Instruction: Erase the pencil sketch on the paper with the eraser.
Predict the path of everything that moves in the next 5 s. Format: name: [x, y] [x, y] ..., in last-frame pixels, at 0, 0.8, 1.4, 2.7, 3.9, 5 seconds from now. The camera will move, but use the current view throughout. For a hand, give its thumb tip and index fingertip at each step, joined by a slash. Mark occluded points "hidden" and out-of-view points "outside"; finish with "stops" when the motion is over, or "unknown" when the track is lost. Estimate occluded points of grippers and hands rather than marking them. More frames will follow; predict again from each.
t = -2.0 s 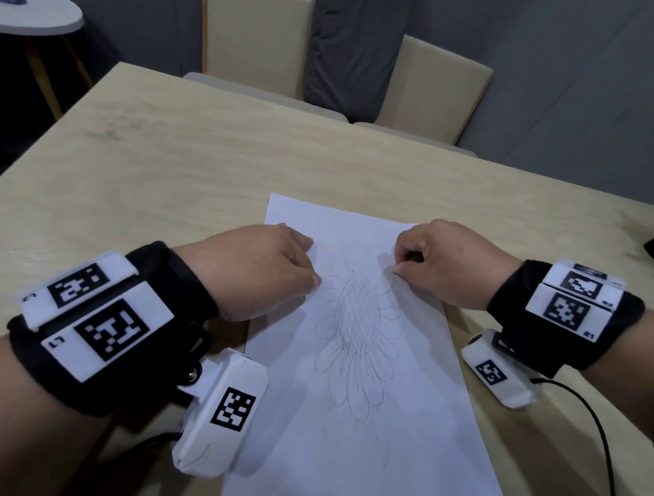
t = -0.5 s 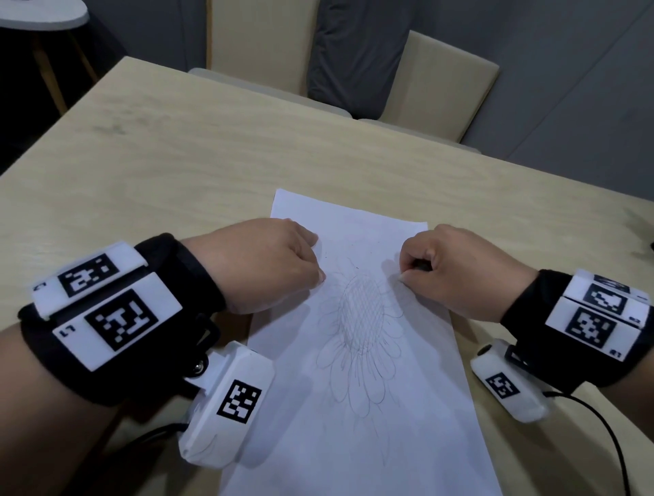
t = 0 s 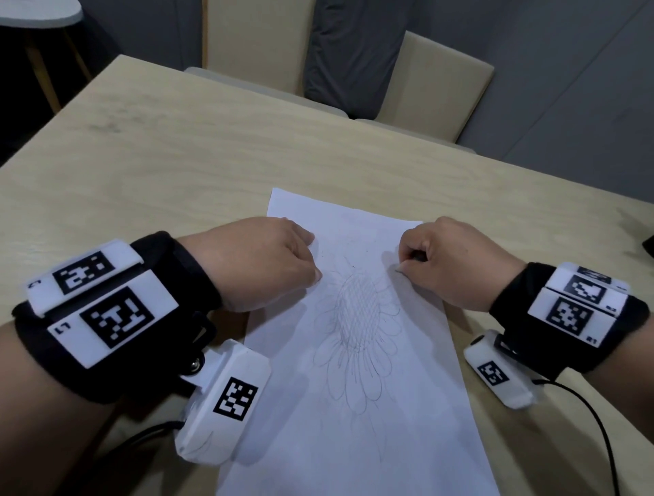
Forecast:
small white eraser: [396, 268] [388, 289] [381, 292] [405, 246] [402, 262] [399, 255]
right hand: [404, 260]/[411, 272] [397, 282]/[401, 290] [391, 286]/[400, 297] [411, 243]/[411, 245] [410, 256]/[417, 267] [410, 249]/[414, 261]

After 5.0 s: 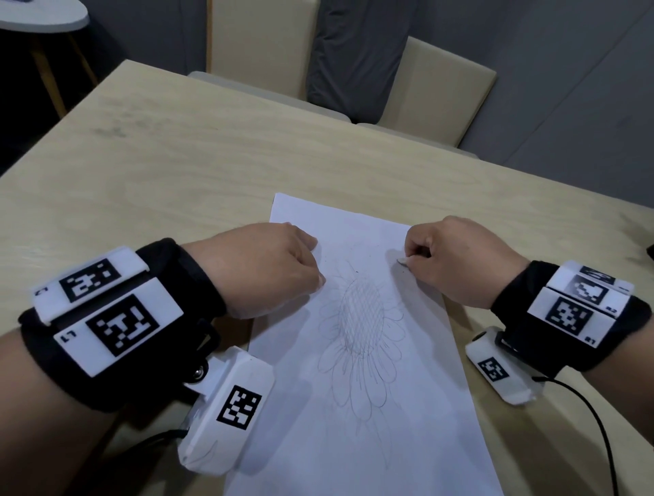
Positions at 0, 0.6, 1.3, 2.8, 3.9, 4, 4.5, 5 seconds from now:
small white eraser: [403, 261] [409, 281] [408, 281] [391, 282] [404, 291] [392, 294] [408, 297] [408, 302]
right hand: [413, 254]/[417, 266] [416, 274]/[425, 285] [415, 276]/[421, 287] [400, 277]/[408, 287] [411, 283]/[419, 296] [401, 287]/[410, 298] [412, 290]/[424, 302] [416, 296]/[425, 309]

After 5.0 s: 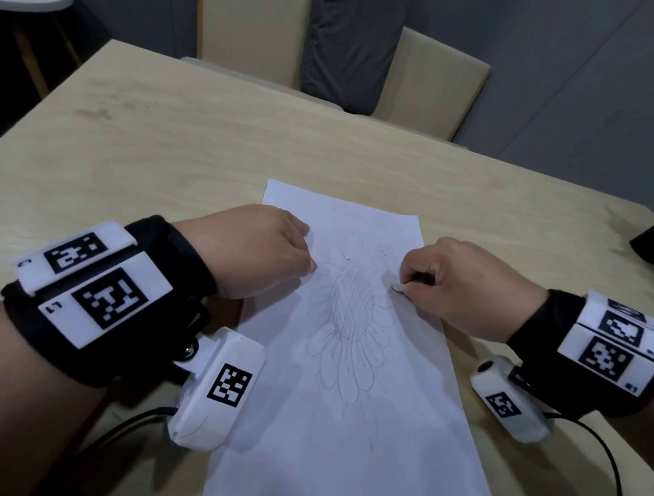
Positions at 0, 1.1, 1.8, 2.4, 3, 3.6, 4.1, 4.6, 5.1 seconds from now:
small white eraser: [398, 288] [390, 296] [398, 284] [382, 292] [385, 287] [404, 286] [399, 285] [407, 294] [401, 294]
left hand: [314, 257]/[288, 266] [314, 258]/[288, 266] [314, 256]/[288, 265] [313, 258]/[289, 266] [311, 258]/[289, 269] [317, 258]/[289, 267] [310, 258]/[273, 273] [314, 261]/[281, 271] [313, 260]/[276, 272]
right hand: [406, 282]/[414, 295] [397, 288]/[405, 299] [402, 277]/[411, 289] [393, 285]/[403, 297] [390, 279]/[401, 292] [410, 279]/[419, 293] [407, 279]/[416, 292] [417, 288]/[424, 302] [413, 287]/[415, 300]

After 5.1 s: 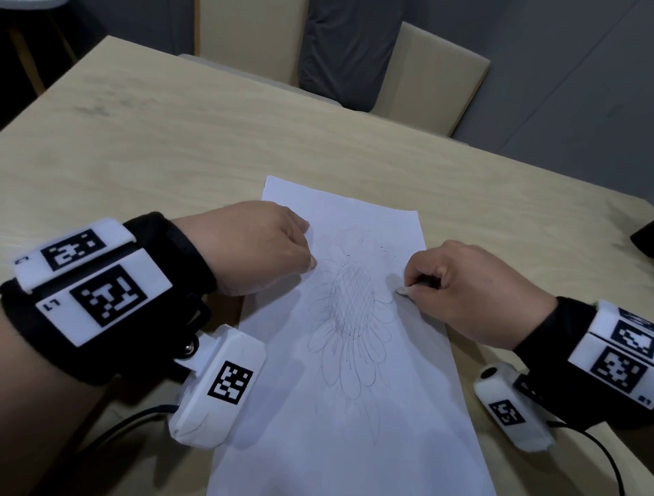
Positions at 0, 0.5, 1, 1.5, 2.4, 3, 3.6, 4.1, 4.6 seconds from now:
small white eraser: [402, 290] [405, 287] [403, 281] [398, 294] [395, 305] [378, 300] [385, 301] [394, 302] [393, 308]
right hand: [413, 283]/[416, 296] [415, 279]/[421, 292] [412, 275]/[420, 287] [405, 287]/[416, 299] [407, 296]/[414, 309] [399, 294]/[402, 307] [394, 294]/[410, 306] [404, 293]/[416, 305] [403, 299]/[415, 312]

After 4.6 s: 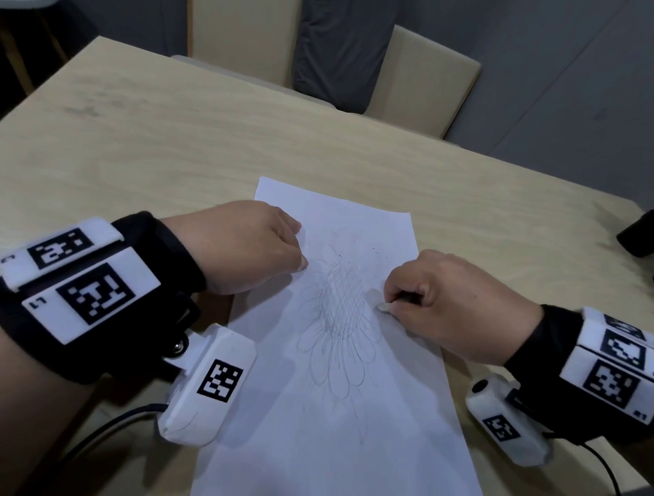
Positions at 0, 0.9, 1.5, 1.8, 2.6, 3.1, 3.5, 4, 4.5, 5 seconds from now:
small white eraser: [384, 307] [397, 312] [398, 313] [392, 308] [393, 314] [388, 307] [388, 320] [379, 323] [368, 312] [378, 323]
right hand: [394, 297]/[405, 310] [407, 302]/[421, 317] [410, 306]/[422, 320] [408, 301]/[415, 314] [404, 304]/[408, 315] [396, 297]/[404, 308] [398, 310]/[405, 321] [389, 312]/[396, 324] [389, 304]/[387, 316] [398, 315]/[396, 325]

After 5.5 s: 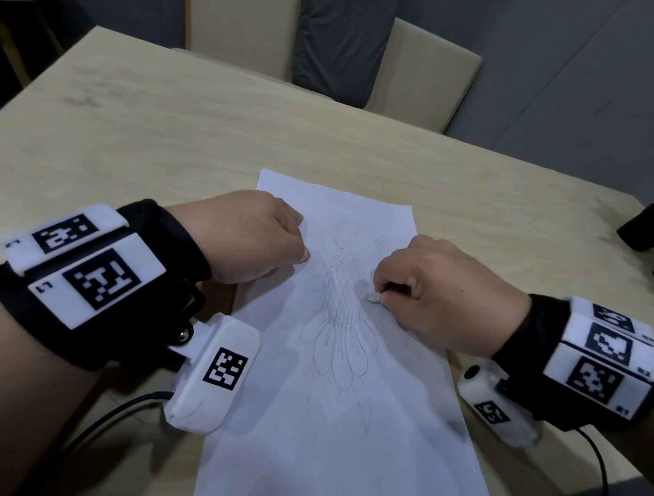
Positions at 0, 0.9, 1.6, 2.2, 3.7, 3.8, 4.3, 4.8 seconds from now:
small white eraser: [374, 297] [379, 295] [397, 303] [392, 302] [383, 319] [378, 304] [389, 328] [390, 319]
left hand: [309, 247]/[261, 258] [310, 248]/[263, 263] [304, 244]/[260, 261] [308, 250]/[263, 265] [311, 249]/[265, 262] [309, 248]/[266, 265] [300, 247]/[266, 265] [313, 253]/[277, 266]
right hand: [391, 291]/[393, 301] [393, 288]/[401, 299] [409, 298]/[419, 310] [400, 297]/[414, 309] [401, 313]/[404, 324] [398, 299]/[398, 311] [409, 321]/[409, 333] [408, 313]/[412, 324]

